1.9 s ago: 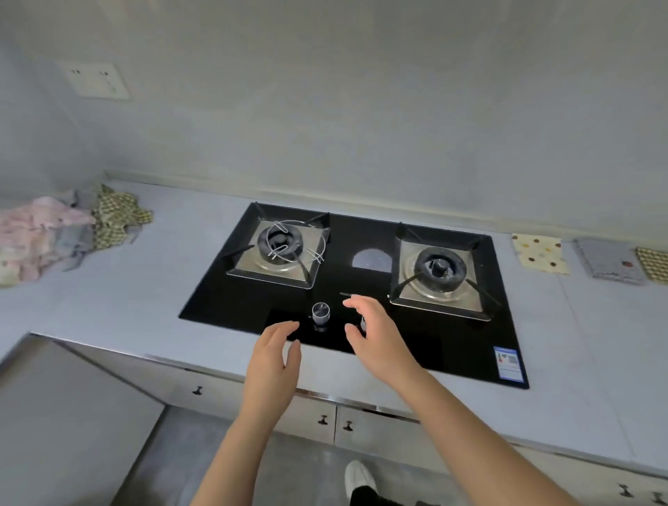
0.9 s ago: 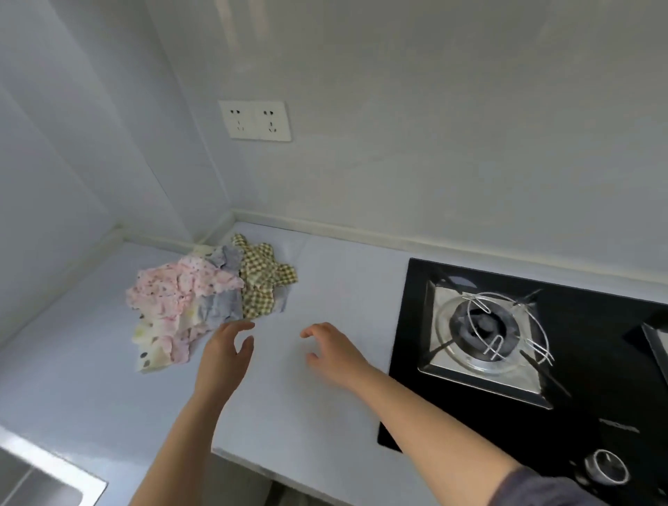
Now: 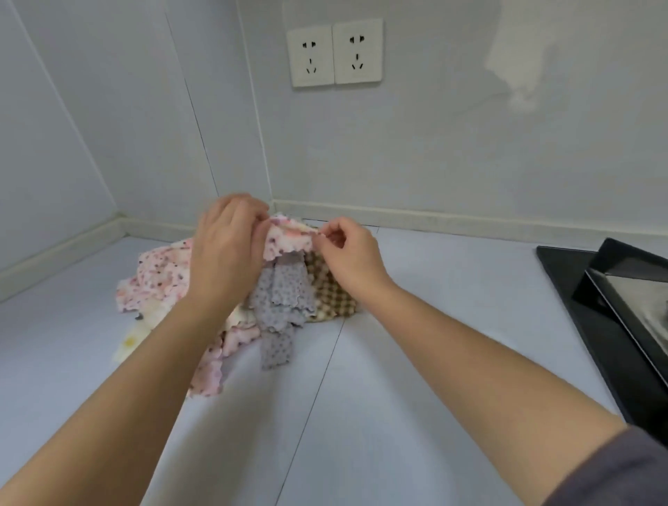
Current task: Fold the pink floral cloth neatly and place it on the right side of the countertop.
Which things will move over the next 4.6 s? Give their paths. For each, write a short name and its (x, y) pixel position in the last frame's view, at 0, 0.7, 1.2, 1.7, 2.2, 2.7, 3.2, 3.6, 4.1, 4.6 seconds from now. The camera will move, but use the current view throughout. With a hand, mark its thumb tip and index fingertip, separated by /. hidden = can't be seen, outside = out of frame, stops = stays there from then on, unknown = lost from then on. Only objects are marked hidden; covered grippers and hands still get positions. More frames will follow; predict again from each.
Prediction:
pink floral cloth: (278, 239) (366, 266) (429, 372) (465, 467) outside (494, 456) (434, 434) (439, 394) (562, 380) (458, 443)
left hand: (263, 218)/(260, 218) (348, 306)/(326, 266) (410, 299)/(406, 303) (462, 328)/(481, 356) (507, 314)/(528, 354) (532, 288)/(495, 339) (436, 341)/(396, 354) (316, 274)/(324, 318) (312, 178)/(354, 219) (359, 292)/(355, 307)
right hand: (313, 238)/(317, 241) (468, 231)/(462, 222) (572, 236)/(602, 218) outside (569, 413)/(552, 328) (610, 318)/(638, 378) (590, 341)/(560, 334) outside/(640, 253) outside (558, 348)/(546, 343)

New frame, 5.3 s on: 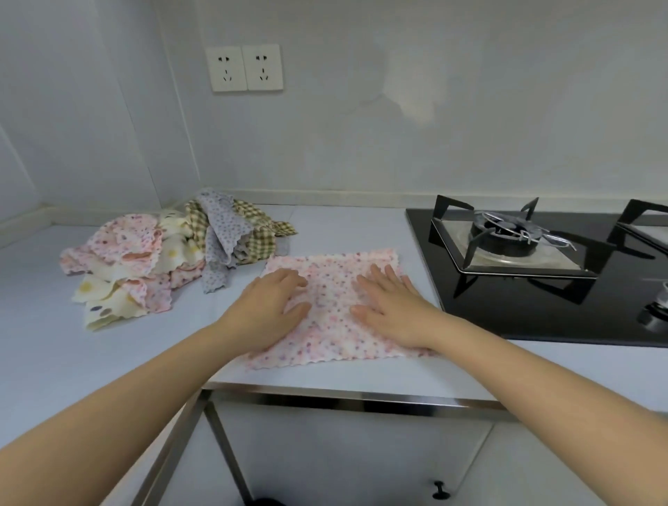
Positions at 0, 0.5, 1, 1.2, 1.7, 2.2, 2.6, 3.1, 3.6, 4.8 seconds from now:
pink floral cloth: (334, 308) (343, 328) (352, 334) (350, 326) (346, 301) (345, 301) (345, 301) (336, 319) (359, 293) (359, 281)
left hand: (310, 299)/(309, 279) (298, 404)/(310, 337) (278, 379)/(294, 371) (269, 315)/(266, 335) (279, 275)/(277, 284) (276, 271)/(275, 273) (328, 286)/(329, 260) (312, 266)/(294, 275) (352, 308)/(345, 298) (326, 290)/(338, 275)
right hand: (351, 308)/(356, 274) (390, 419)/(370, 338) (419, 393)/(400, 382) (422, 326)/(418, 341) (399, 271)/(402, 281) (400, 268)/(400, 274) (358, 286)/(369, 267) (371, 271)/(370, 274) (383, 276)/(366, 263) (388, 282)/(369, 285)

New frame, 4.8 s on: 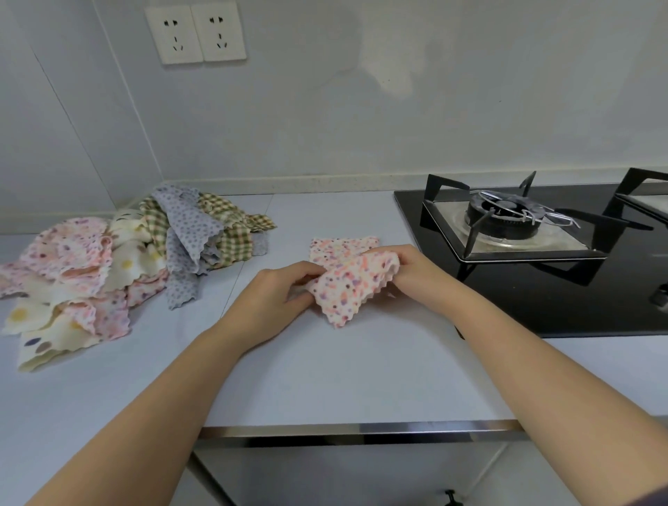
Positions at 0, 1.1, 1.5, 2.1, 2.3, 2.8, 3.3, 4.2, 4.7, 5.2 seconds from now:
pink floral cloth: (350, 278) (338, 266) (335, 269) (334, 270) (332, 271) (347, 274) (333, 297) (318, 297) (293, 285) (302, 250)
left hand: (313, 291)/(326, 273) (302, 256)/(300, 270) (308, 263)/(304, 269) (316, 256)/(303, 249) (292, 242)/(291, 251) (344, 264)/(326, 250) (335, 272)/(341, 243) (303, 262)/(297, 252) (286, 242)/(279, 236) (278, 227)/(276, 202)
right hand: (383, 276)/(361, 282) (364, 249)/(371, 258) (361, 254)/(369, 261) (366, 247)/(372, 263) (369, 248)/(373, 263) (368, 257)/(376, 261) (352, 264)/(353, 266) (322, 249)/(330, 249) (322, 262)/(336, 260) (338, 232)/(333, 215)

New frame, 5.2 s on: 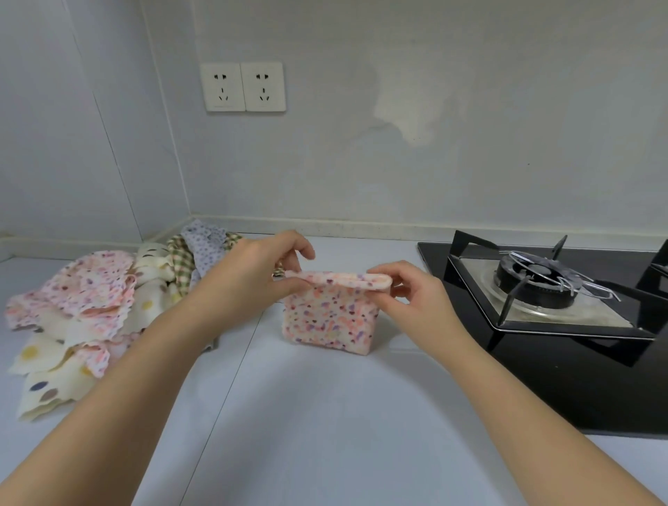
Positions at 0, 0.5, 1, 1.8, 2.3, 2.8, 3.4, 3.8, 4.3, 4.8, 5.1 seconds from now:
pink floral cloth: (332, 310) (350, 326) (333, 343) (360, 345) (341, 341) (351, 325) (357, 328) (370, 320) (366, 341) (360, 346) (365, 341)
left hand: (309, 284)/(311, 260) (335, 292)/(324, 302) (323, 268)/(315, 294) (316, 316)/(314, 328) (310, 347)/(317, 321) (337, 313)/(336, 321) (342, 285)/(344, 286) (340, 344)/(343, 330) (338, 386)/(336, 384) (320, 320)/(307, 310) (363, 380)/(350, 341)
right hand: (369, 292)/(366, 274) (367, 280)/(364, 284) (351, 306)/(348, 300) (386, 299)/(383, 280) (362, 327)/(348, 307) (370, 323)/(345, 317) (359, 290)/(379, 314) (378, 278)/(389, 297) (376, 276)/(383, 297) (378, 305)/(394, 321) (388, 304)/(396, 321)

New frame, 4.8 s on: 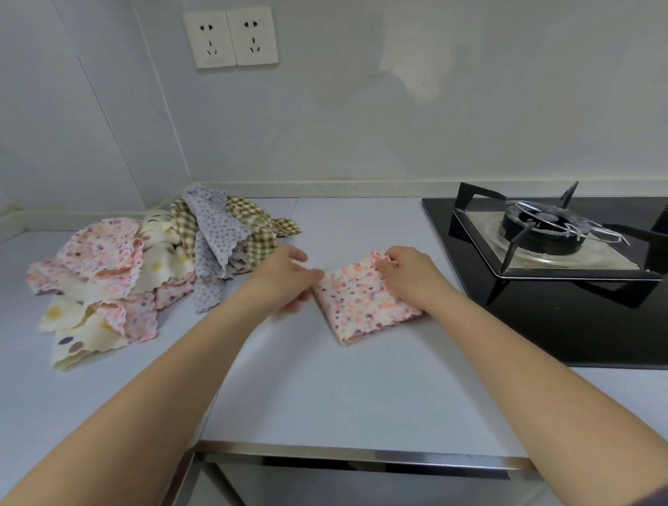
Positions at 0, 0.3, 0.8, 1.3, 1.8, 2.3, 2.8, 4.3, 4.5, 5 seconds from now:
pink floral cloth: (363, 297) (367, 292) (361, 296) (352, 312) (354, 296) (348, 298) (339, 251) (334, 266) stops
left hand: (323, 274)/(310, 266) (365, 325)/(352, 292) (338, 313)/(339, 316) (350, 275)/(346, 261) (351, 256)/(340, 261) (355, 247)/(348, 239) (306, 204)/(302, 200) (329, 258)/(319, 247) (323, 253)/(317, 245) (318, 236)/(340, 233)
right hand: (380, 258)/(396, 272) (390, 257)/(397, 273) (385, 258)/(390, 273) (348, 262)/(349, 270) (364, 261)/(354, 225) (363, 256)/(368, 246) (370, 236)/(377, 214) (370, 256)/(380, 247) (367, 259)/(371, 253) (342, 302)/(386, 294)

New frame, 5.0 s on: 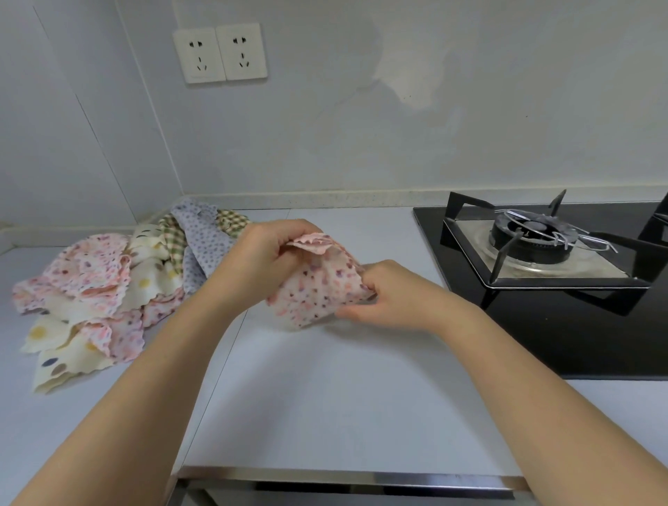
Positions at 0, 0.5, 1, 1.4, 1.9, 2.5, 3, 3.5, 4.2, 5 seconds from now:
pink floral cloth: (319, 281) (348, 230) (439, 49) outside outside outside outside outside outside outside
left hand: (305, 250)/(327, 248) (350, 192)/(349, 197) outside/(381, 1) outside/(654, 15) outside outside outside outside outside outside
right hand: (330, 316)/(375, 307) (365, 254)/(362, 246) (494, 55)/(468, 61) outside outside outside outside outside outside outside

